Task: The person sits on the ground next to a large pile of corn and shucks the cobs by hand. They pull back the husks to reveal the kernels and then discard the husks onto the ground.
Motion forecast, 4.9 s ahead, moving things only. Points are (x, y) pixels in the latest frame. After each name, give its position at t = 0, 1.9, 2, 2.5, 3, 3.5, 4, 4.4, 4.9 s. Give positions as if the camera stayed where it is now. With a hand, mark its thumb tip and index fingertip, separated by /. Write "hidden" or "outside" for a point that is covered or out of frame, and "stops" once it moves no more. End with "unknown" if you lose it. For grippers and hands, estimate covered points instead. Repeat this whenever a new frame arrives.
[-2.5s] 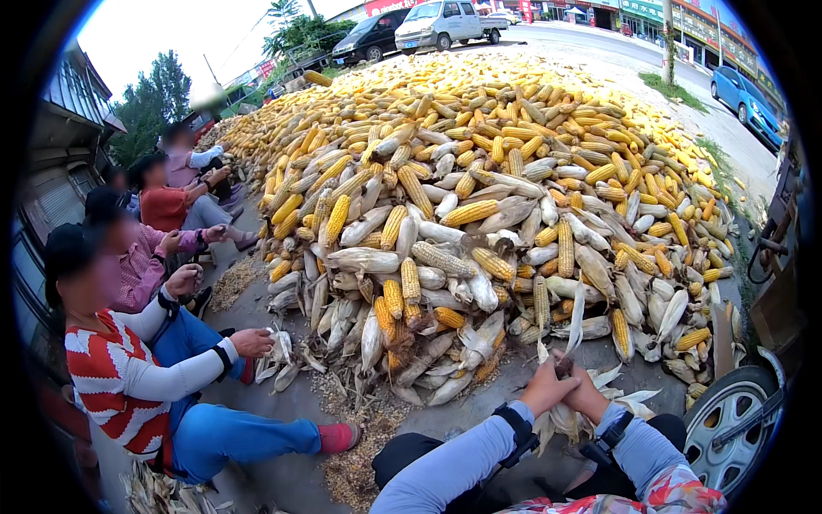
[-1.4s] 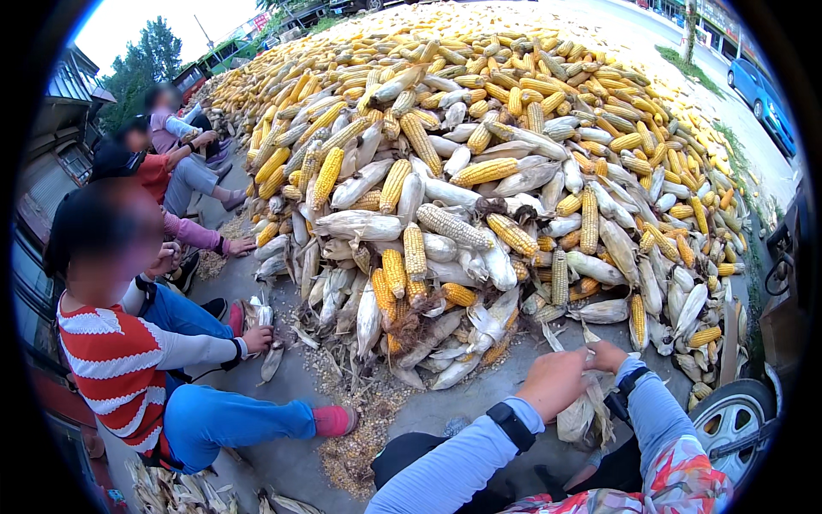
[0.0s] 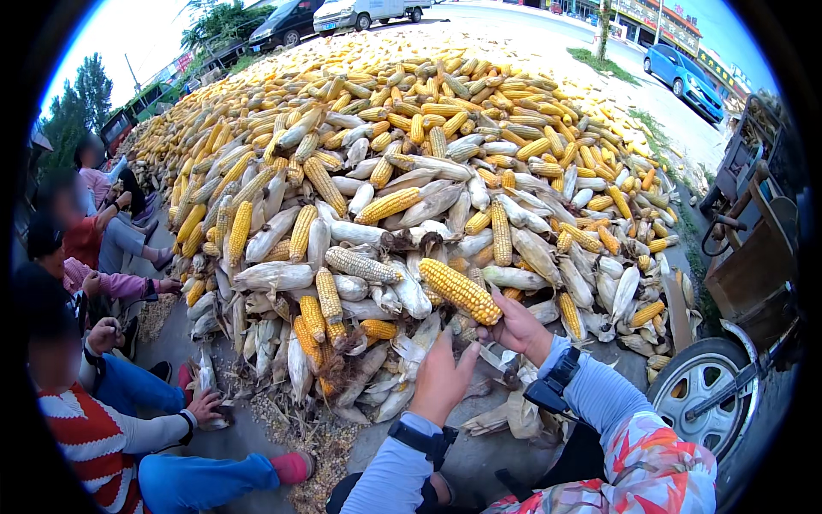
large yellow corn cob: (459, 290) (568, 15) (568, 15) hidden hidden hidden hidden hidden hidden
whitish corn cob: (362, 266) (362, 266) (362, 266) (362, 266) (362, 266) (362, 266) (362, 266) (378, 277) (446, 324)
left hand: (476, 347)/(446, 328) (455, 330)/(462, 345) (457, 329)/(463, 343) (470, 353)/(461, 352) (501, 402)/(492, 376) (483, 375)/(483, 346) (459, 374)/(450, 353) (468, 373)/(456, 359) (505, 396)/(491, 390)
right hand: (495, 289)/(472, 302) (601, 200)/(600, 189) (584, 217)/(582, 206) (493, 345)/(479, 330) (505, 392)/(503, 376) (434, 335)/(430, 319) (398, 286)/(394, 261) (412, 288)/(412, 287) (491, 340)/(470, 337)

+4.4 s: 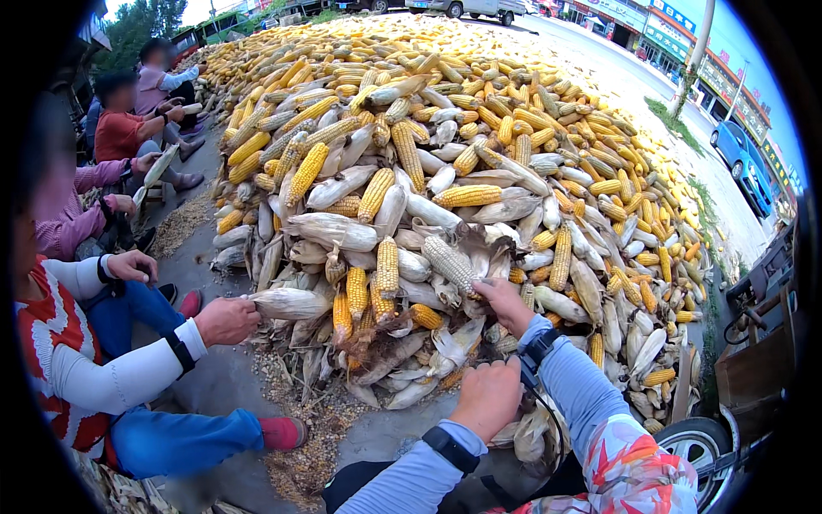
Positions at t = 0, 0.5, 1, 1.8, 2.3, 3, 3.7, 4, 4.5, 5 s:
whitish corn cob: (453, 266) (538, 337) (497, 465) hidden hidden hidden hidden hidden hidden hidden
light yellow corn cob: (388, 266) (388, 266) (388, 266) (388, 266) (388, 266) (388, 266) (413, 287) (459, 336) (513, 451) hidden
left hand: (519, 388)/(510, 371) (546, 419)/(533, 410) (550, 432)/(533, 420) (547, 431)/(535, 418) (543, 427)/(532, 418) (523, 360)/(517, 333) (519, 359)/(516, 337) (538, 383)/(539, 364) (559, 408)/(558, 392) (559, 407)/(557, 390)
right hand: (475, 286)/(472, 284) (549, 361)/(526, 352) (497, 441)/(496, 442) (513, 389)/(508, 379) (484, 402)/(475, 387) (399, 318)/(399, 291) (418, 303)/(425, 290) (474, 348)/(470, 329) (514, 435)/(506, 427) (613, 321)/(609, 312)

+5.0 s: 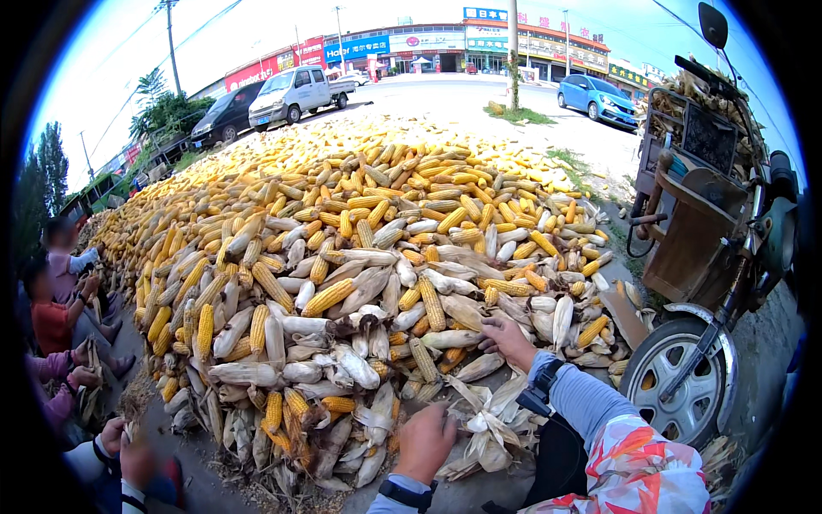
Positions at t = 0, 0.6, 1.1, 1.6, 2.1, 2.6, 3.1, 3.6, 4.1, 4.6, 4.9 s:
short orange corn cob: (338, 403) (338, 403) (338, 403) (337, 410) (353, 402) (397, 408) (428, 403) (459, 488) (495, 113) hidden hidden
left hand: (452, 419)/(444, 407) (440, 420)/(433, 407) (423, 417)/(415, 417) (412, 414)/(404, 415) (418, 419)/(409, 416) (405, 403)/(383, 386) (385, 392)/(396, 398) (377, 392)/(387, 399) (382, 393)/(389, 399) (404, 403)/(401, 406) (418, 405)/(409, 412)
right hand: (482, 329)/(480, 323) (430, 465)/(420, 459) (365, 426)/(361, 412) (352, 417)/(347, 397) (361, 398)/(358, 397) (412, 404)/(396, 401) (435, 400)/(424, 396) (449, 489)/(446, 485) (499, 267)/(502, 254) (421, 452)/(415, 441) (404, 446)/(392, 434)

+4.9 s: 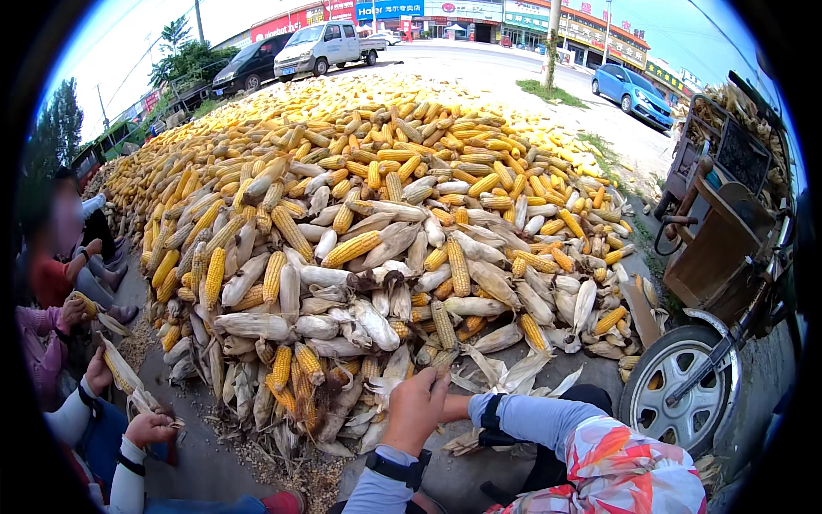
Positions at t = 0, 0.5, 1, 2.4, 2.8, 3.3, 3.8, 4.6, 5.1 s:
yellow corn cob with white tip: (308, 362) (308, 362) (315, 356) (442, 372) (456, 341) (456, 342) (473, 337) (523, 223) hidden
left hand: (453, 375)/(441, 382) (437, 369)/(429, 375) (414, 360)/(405, 368) (433, 366)/(426, 359) (412, 367)/(416, 362) (444, 386)/(439, 383) (336, 351)/(347, 346) (369, 341)/(380, 342) (401, 344)/(411, 348)
right hand: (421, 415)/(409, 401) (359, 391)/(351, 376) (327, 385)/(317, 364) (453, 375)/(441, 357) (472, 339)/(452, 335) (471, 344)/(449, 337) (477, 340)/(464, 334) (542, 254)/(545, 248) (463, 357)/(459, 353)

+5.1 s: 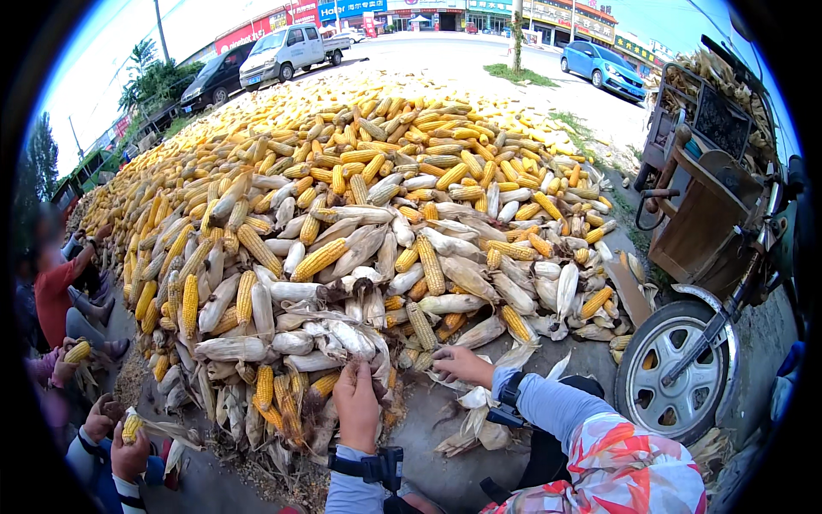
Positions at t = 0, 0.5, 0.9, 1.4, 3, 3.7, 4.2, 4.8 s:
long yellow corn cob: (286, 402) (286, 402) (286, 402) (286, 402) (300, 397) (338, 380) (361, 369) (292, 378)
left hand: (361, 361)/(373, 363) (436, 419)/(419, 397) (413, 383)/(404, 369) (399, 380)/(389, 369) (390, 384)/(382, 375) (310, 373)/(280, 363) (325, 368)/(319, 361) (272, 378)/(256, 375)
right hand: (435, 361)/(432, 356) (439, 338)/(436, 334) (398, 373)/(393, 366) (322, 439)/(311, 429) (327, 426)/(315, 392) (388, 395)/(369, 369) (408, 361)/(391, 353) (424, 383)/(421, 385)

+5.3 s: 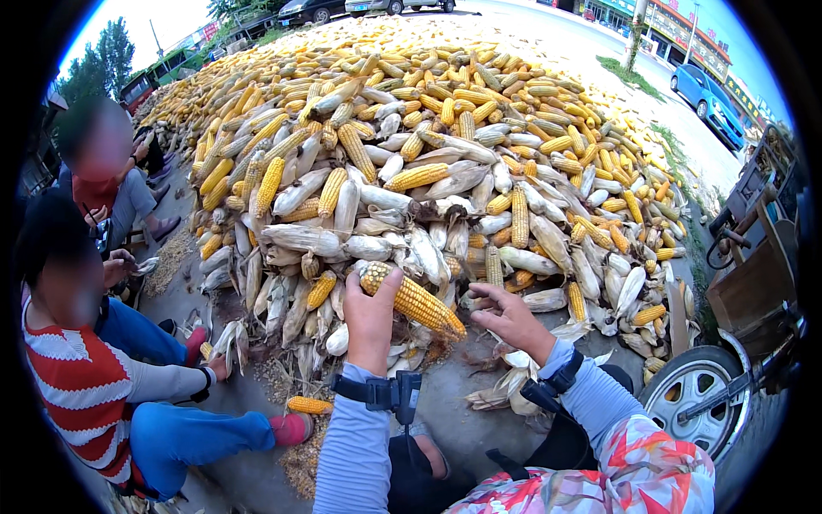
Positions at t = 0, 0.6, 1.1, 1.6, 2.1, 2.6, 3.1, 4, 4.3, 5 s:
long yellow corn cob: (412, 299) (439, 334) (544, 222) hidden hidden hidden hidden hidden hidden hidden
pale yellow corn cob: (495, 267) (495, 267) (495, 267) (495, 267) (495, 267) (495, 267) (491, 267) (493, 280) (464, 378) (578, 18)
left hand: (396, 270)/(384, 268) (409, 275)/(400, 266) (415, 279)/(414, 272) (447, 288)/(446, 281) (513, 380)/(506, 363) (514, 373)/(504, 361) (509, 366)/(499, 353) (521, 379)/(513, 367) (524, 387)/(516, 369) (523, 380)/(512, 366)
right hand: (473, 318)/(471, 289) (451, 357)/(447, 346) (575, 254)/(572, 246) (495, 329)/(490, 325) (489, 336)/(488, 332) (493, 302)/(497, 291) (489, 303)/(489, 286) (504, 303)/(505, 279) (480, 387)/(471, 374) (569, 212)/(565, 206)

